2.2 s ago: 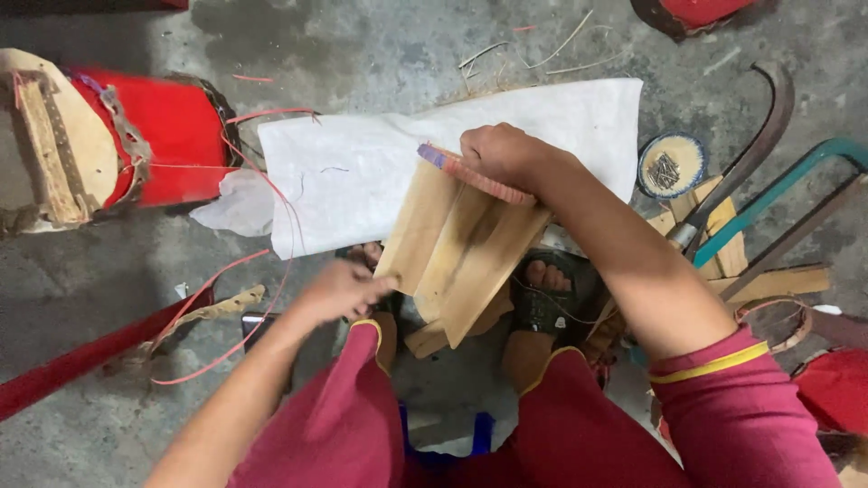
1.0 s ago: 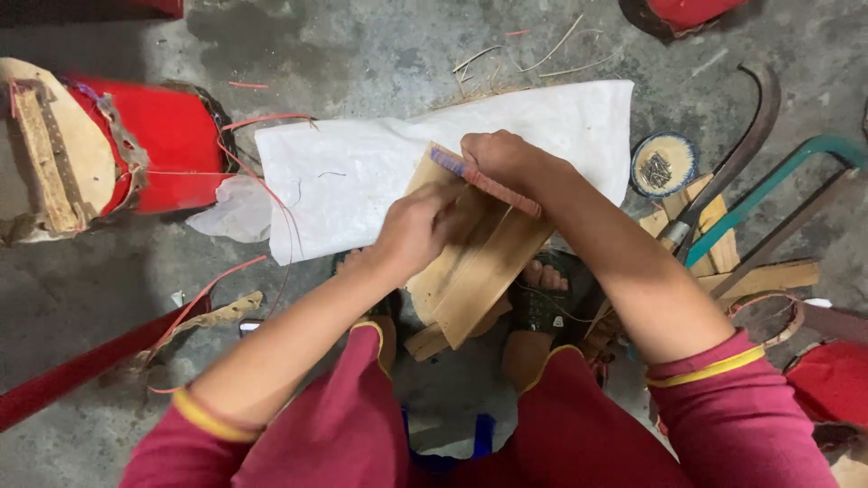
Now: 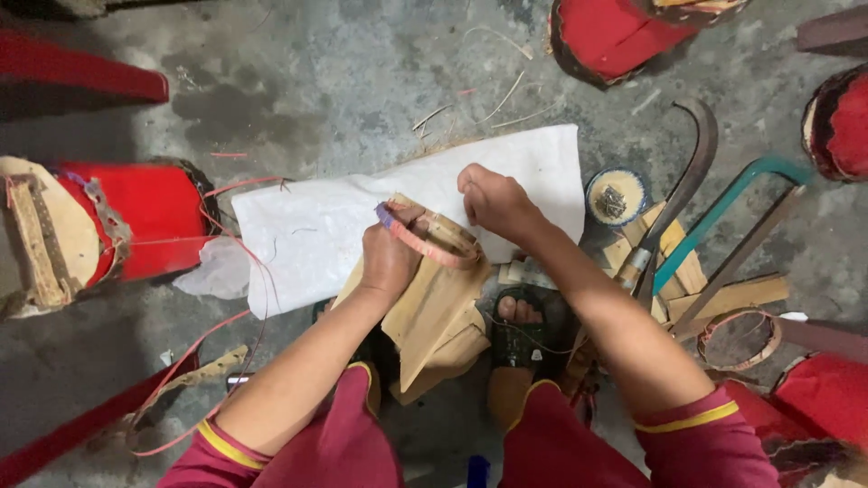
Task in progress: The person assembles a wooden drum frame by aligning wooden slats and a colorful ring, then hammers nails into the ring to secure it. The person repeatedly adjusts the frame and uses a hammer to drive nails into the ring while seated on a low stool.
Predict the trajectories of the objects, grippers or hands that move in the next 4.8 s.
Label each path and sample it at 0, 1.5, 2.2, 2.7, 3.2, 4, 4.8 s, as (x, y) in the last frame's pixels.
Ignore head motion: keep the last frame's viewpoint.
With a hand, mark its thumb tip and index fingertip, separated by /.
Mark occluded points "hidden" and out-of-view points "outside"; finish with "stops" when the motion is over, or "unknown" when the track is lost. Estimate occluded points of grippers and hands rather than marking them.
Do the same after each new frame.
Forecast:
colorful ring with attached wooden slats: (434, 287) (439, 291) (444, 290) (445, 291) (432, 293) (409, 298) (410, 291)
single wooden slat: (364, 268) (382, 236) (368, 255) (365, 257) (359, 260) (338, 247) (339, 240)
small metal nail: hidden hidden hidden (524, 210) (572, 217) stops
left hand: (427, 222)/(426, 215) (424, 242)/(427, 223) (425, 239)/(432, 232) (421, 240)/(428, 234) (422, 238)/(426, 240) (408, 252)/(401, 243) (397, 249)/(404, 221)
right hand: (468, 187)/(459, 196) (462, 233)/(458, 248) (518, 214)/(508, 221) (539, 229)/(525, 196) (484, 297)/(481, 236) (447, 308)/(454, 280) (445, 300)/(454, 271)

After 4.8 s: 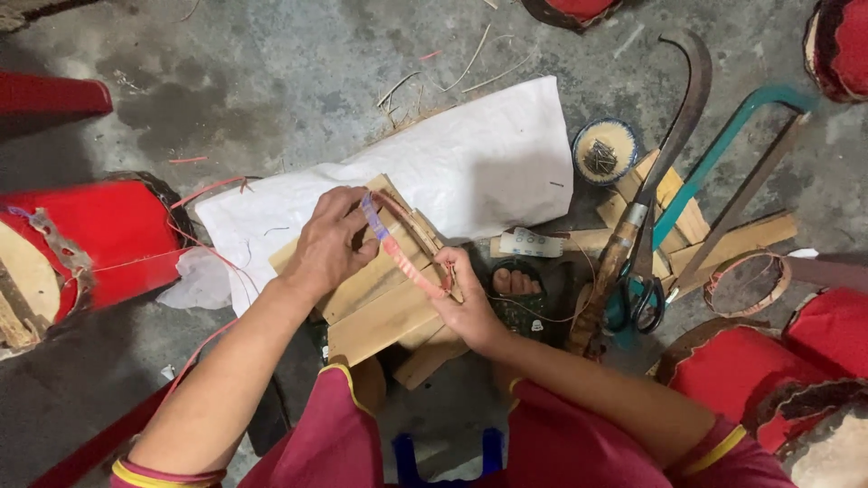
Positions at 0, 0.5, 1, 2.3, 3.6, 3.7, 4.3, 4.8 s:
colorful ring with attached wooden slats: (393, 285) (388, 286) (388, 289) (377, 273) (384, 277) (383, 278) (377, 283) (375, 279)
single wooden slat: (312, 241) (316, 238) (321, 242) (312, 246) (313, 259) (313, 258) (300, 256) (300, 255)
left hand: (375, 241)/(378, 212) (386, 238)/(382, 227) (384, 238)/(388, 228) (386, 222)/(384, 214) (389, 213)/(382, 214) (387, 212)/(380, 212) (390, 209)/(378, 220) (393, 209)/(376, 218)
right hand: (430, 290)/(436, 258) (426, 287)/(436, 257) (419, 292)/(432, 260) (550, 187)/(553, 186) (396, 205)/(393, 202) (392, 205)/(389, 202) (380, 205)/(385, 202) (390, 203)/(402, 210)

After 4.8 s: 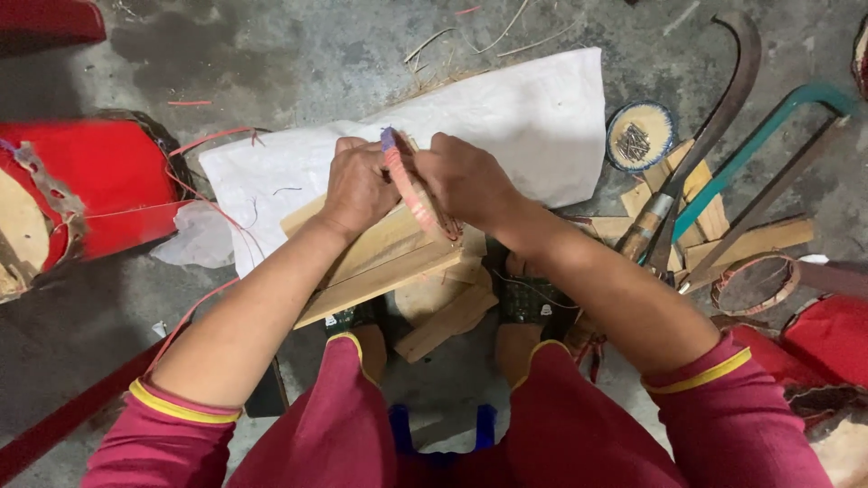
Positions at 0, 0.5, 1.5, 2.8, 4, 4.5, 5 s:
claw hammer: hidden hidden hidden (647, 131) (501, 191) (476, 192) (481, 189)
curved sickle with wooden handle: (681, 174) (681, 174) (681, 181) (652, 203) (661, 184) stops
left hand: (418, 173)/(399, 181) (403, 178)/(397, 183) (412, 166)/(401, 175) (419, 162)/(421, 160) (416, 166)/(412, 167) (414, 164)/(402, 176) (411, 168)/(399, 174)
right hand: (419, 166)/(429, 175) (433, 161)/(432, 167) (659, 204)/(649, 189) (596, 317)/(604, 307) (484, 215)/(490, 167) (464, 211)/(462, 157) (473, 209)/(470, 157)

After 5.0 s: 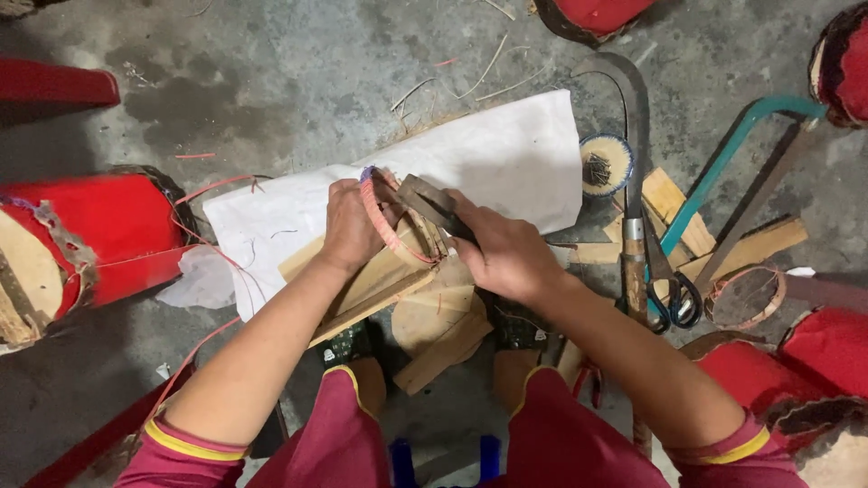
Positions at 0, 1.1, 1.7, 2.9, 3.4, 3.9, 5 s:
colorful ring with attached wooden slats: (384, 268) (381, 268) (379, 277) (436, 308) (474, 295) (425, 312) (424, 299)
single wooden slat: (309, 255) (307, 260) (302, 265) (379, 222) (380, 225) (359, 229) (374, 228)
claw hammer: (458, 224) (464, 214) (445, 233) (562, 203) stops
left hand: (397, 206)/(387, 212) (398, 206)/(393, 206) (381, 210)/(374, 217) (388, 217)/(386, 213) (391, 243)/(393, 224) (408, 263)/(406, 220) (393, 231)/(397, 206)
right hand: (454, 242)/(448, 195) (455, 233)/(461, 201) (447, 244)/(444, 210) (500, 348)/(491, 328) (498, 328)/(497, 351) (476, 269)/(462, 303) (495, 293)/(479, 290)

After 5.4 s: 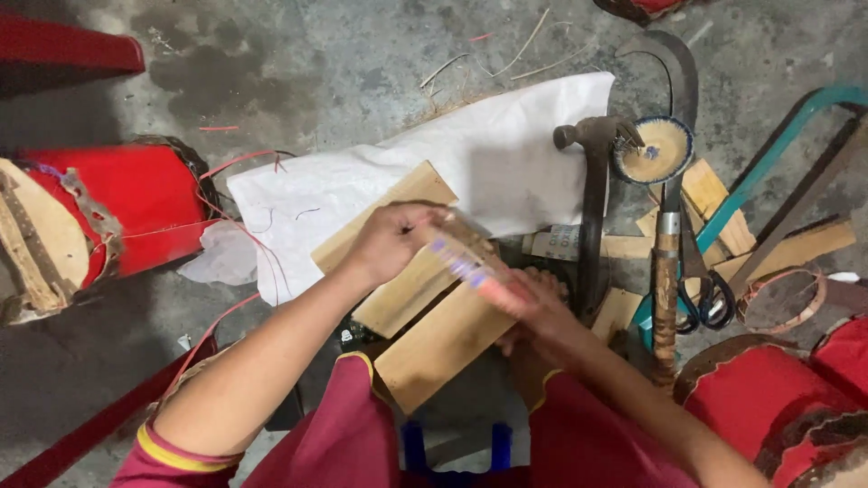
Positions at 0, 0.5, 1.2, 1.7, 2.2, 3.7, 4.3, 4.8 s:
colorful ring with attached wooden slats: (441, 301) (442, 326) (515, 314) (518, 315) (446, 282) (433, 273) (437, 266) (439, 261)
single wooden slat: (380, 217) (380, 217) (403, 210) (404, 234) (377, 232) (392, 202) (393, 223) (395, 225)
left hand: (433, 227)/(448, 211) (444, 292)/(444, 265) (409, 224)/(395, 176) (407, 215)/(415, 207) (397, 214)/(414, 182) (421, 200)/(419, 153) (446, 183)/(438, 160) (435, 176)/(435, 155)
right hand: (496, 303)/(485, 273) (479, 344)/(465, 307) (579, 317)/(563, 292) (593, 317)/(562, 272) (511, 289)/(483, 262) (489, 283)/(480, 250) (501, 275)/(489, 248) (498, 267)/(483, 246)

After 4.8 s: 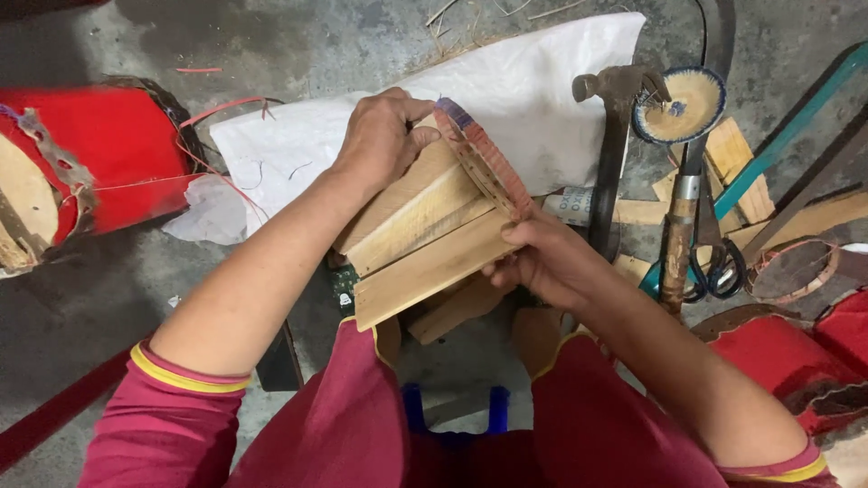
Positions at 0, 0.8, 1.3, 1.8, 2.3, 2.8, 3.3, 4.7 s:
colorful ring with attached wooden slats: (441, 228) (433, 233) (436, 234) (425, 223) (431, 225) (419, 221) (415, 219) (418, 241)
single wooden slat: (393, 187) (361, 200) (354, 202) (345, 216) (341, 206) (339, 202) (335, 203) (336, 187)
claw hammer: (612, 149) (612, 149) (612, 149) (612, 149) (611, 145) (624, 165) (512, 163) (455, 121)
left hand: (437, 133)/(438, 110) (438, 143)/(436, 144) (436, 132)/(433, 149) (437, 147)/(413, 136) (442, 146)/(418, 134) (431, 147)/(425, 144) (434, 142)/(423, 145) (429, 166)/(427, 172)
right hand: (504, 235)/(488, 212) (498, 226)/(485, 196) (488, 218)/(481, 193) (486, 183)/(478, 142) (592, 168)/(617, 136) (612, 187)/(626, 159) (516, 192)/(513, 138) (449, 161)/(454, 101)

